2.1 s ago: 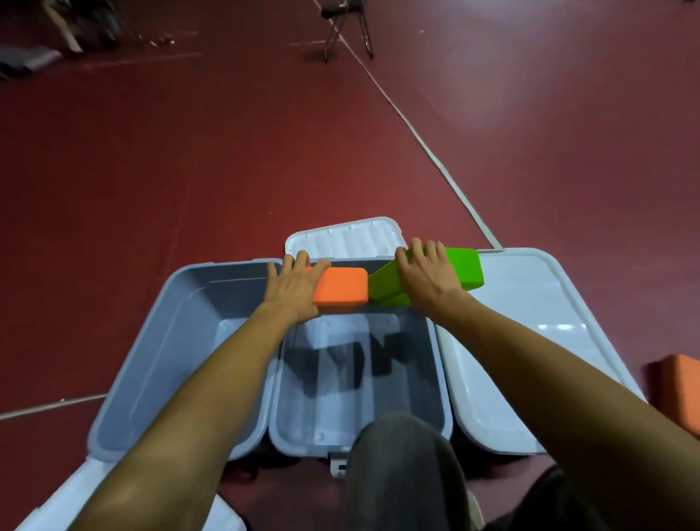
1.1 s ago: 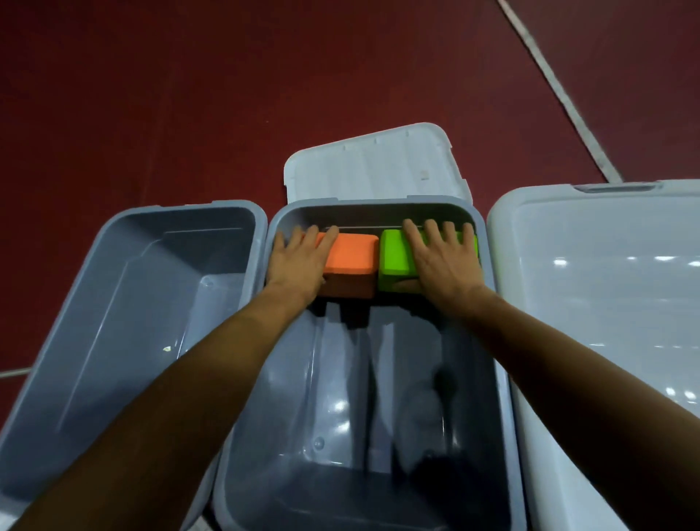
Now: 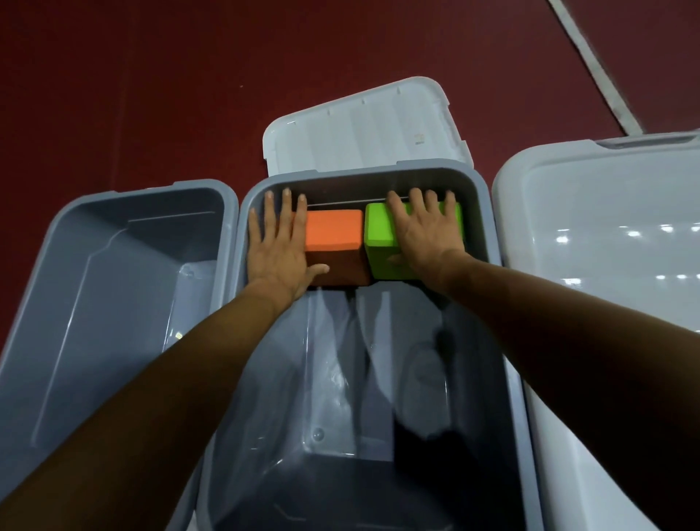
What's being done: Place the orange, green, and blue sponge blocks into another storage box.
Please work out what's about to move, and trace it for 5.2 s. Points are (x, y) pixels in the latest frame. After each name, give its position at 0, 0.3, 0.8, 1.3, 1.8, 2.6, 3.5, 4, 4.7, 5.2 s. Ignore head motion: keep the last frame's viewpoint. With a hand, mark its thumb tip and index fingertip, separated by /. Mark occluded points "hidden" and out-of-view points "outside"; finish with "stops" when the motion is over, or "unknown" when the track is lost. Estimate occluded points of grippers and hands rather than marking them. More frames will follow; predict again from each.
orange sponge block: (328, 245) (332, 243) (328, 251) (320, 253) (331, 249) (329, 244) (321, 272) stops
green sponge block: (411, 239) (411, 237) (410, 246) (411, 246) (410, 248) (404, 240) (417, 258) stops
left hand: (328, 262)/(298, 196) (341, 253)/(290, 192) (326, 270)/(301, 198) (313, 279)/(329, 220) (341, 256)/(331, 208) (342, 243)/(327, 197) (383, 261)/(379, 194) outside unknown
right hand: (391, 261)/(396, 193) (394, 259)/(399, 193) (410, 255)/(395, 189) (425, 241)/(411, 194) (435, 268)/(407, 209) (425, 226)/(403, 188) (424, 259)/(400, 207) outside unknown

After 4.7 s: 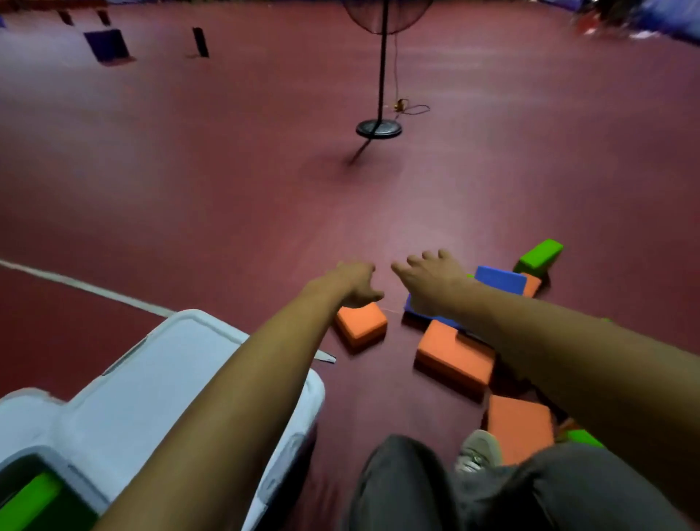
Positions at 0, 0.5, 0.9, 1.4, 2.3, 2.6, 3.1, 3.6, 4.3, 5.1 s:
orange sponge block: (360, 323) (360, 323) (360, 323) (360, 323) (363, 311) (385, 307) (422, 286) (315, 273) outside outside
orange sponge block: (455, 355) (455, 355) (455, 355) (455, 355) (456, 339) (462, 323) (486, 267) (415, 265) outside outside
left hand: (380, 292)/(369, 266) (434, 329)/(423, 309) (405, 338)/(398, 324) (381, 335)/(394, 316) (376, 344)/(381, 320) (403, 329)/(402, 316) (433, 264)/(432, 240) (327, 291)/(347, 224) outside outside
right hand: (412, 296)/(399, 265) (481, 346)/(475, 328) (443, 358)/(443, 339) (421, 355)/(414, 339) (419, 336)/(415, 328) (443, 326)/(442, 295) (483, 255)/(478, 227) (406, 258)/(390, 214) (52, 394)/outside outside

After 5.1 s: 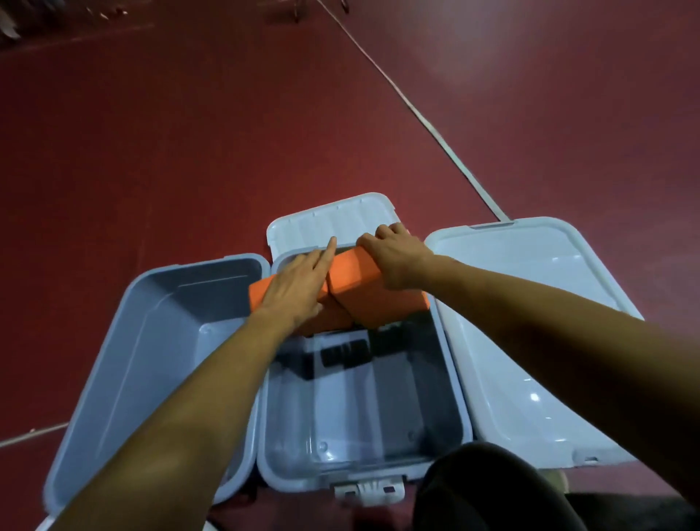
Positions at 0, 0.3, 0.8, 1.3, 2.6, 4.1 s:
orange sponge block: (301, 303) (305, 301) (323, 307) (325, 313) (328, 316) hidden
orange sponge block: (377, 287) (380, 294) (385, 302) (382, 312) (389, 310) (389, 310)
left hand: (319, 307)/(331, 236) (329, 316)/(343, 247) (337, 322)/(353, 265) (347, 329)/(323, 278) (382, 311)/(367, 255) outside
right hand: (382, 278)/(364, 240) (397, 294)/(376, 255) (396, 303)/(380, 265) (391, 320)/(384, 275) (391, 297)/(391, 260) outside

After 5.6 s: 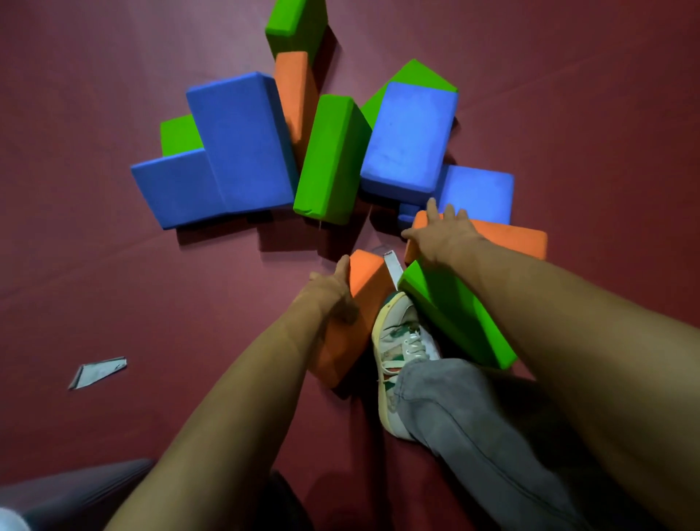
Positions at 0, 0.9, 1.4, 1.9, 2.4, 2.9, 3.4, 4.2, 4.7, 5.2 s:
orange sponge block: (350, 317) (276, 238) outside hidden hidden hidden hidden outside outside outside
orange sponge block: (479, 243) (425, 224) (320, 247) outside hidden hidden outside outside outside outside
left hand: (348, 322)/(343, 255) (303, 259)/(270, 209) (39, 390)/outside unknown
right hand: (423, 250)/(406, 228) (389, 256)/(410, 194) (227, 289)/(252, 192) outside unknown

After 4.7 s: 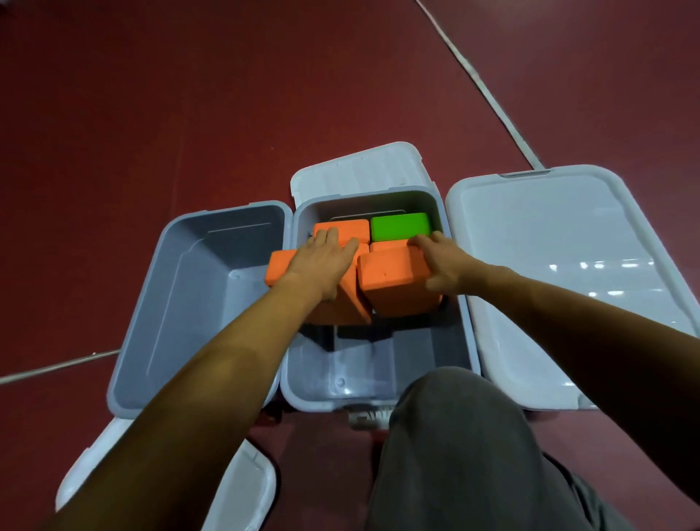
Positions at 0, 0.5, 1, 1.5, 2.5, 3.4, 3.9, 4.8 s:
orange sponge block: (317, 285) (333, 295) (340, 291) stops
left hand: (328, 290)/(349, 241) (357, 305)/(354, 259) (355, 308)/(359, 261) (354, 295)/(354, 262) (418, 288)/(417, 272) outside outside outside
right hand: (421, 287)/(413, 245) (430, 302)/(428, 264) (413, 310)/(394, 278) (397, 338)/(395, 277) (449, 306)/(452, 259) outside outside outside

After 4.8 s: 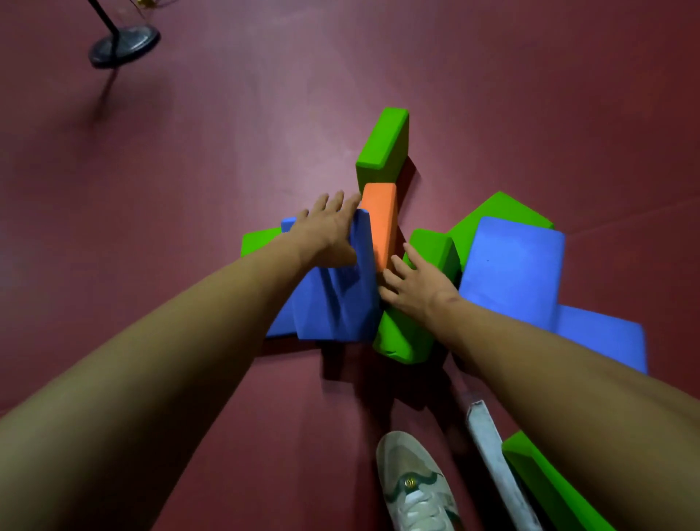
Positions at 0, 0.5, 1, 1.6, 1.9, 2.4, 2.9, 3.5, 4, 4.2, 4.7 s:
blue sponge block: (334, 279) (321, 343) (206, 436) hidden hidden hidden hidden hidden hidden hidden hidden
green sponge block: (417, 298) (422, 288) (389, 295) hidden hidden hidden hidden hidden hidden hidden hidden
left hand: (352, 260)/(353, 194) (331, 326)/(346, 290) (242, 429)/(223, 321) unknown
right hand: (398, 303)/(377, 282) (416, 294)/(411, 286) (371, 323)/(314, 257) unknown

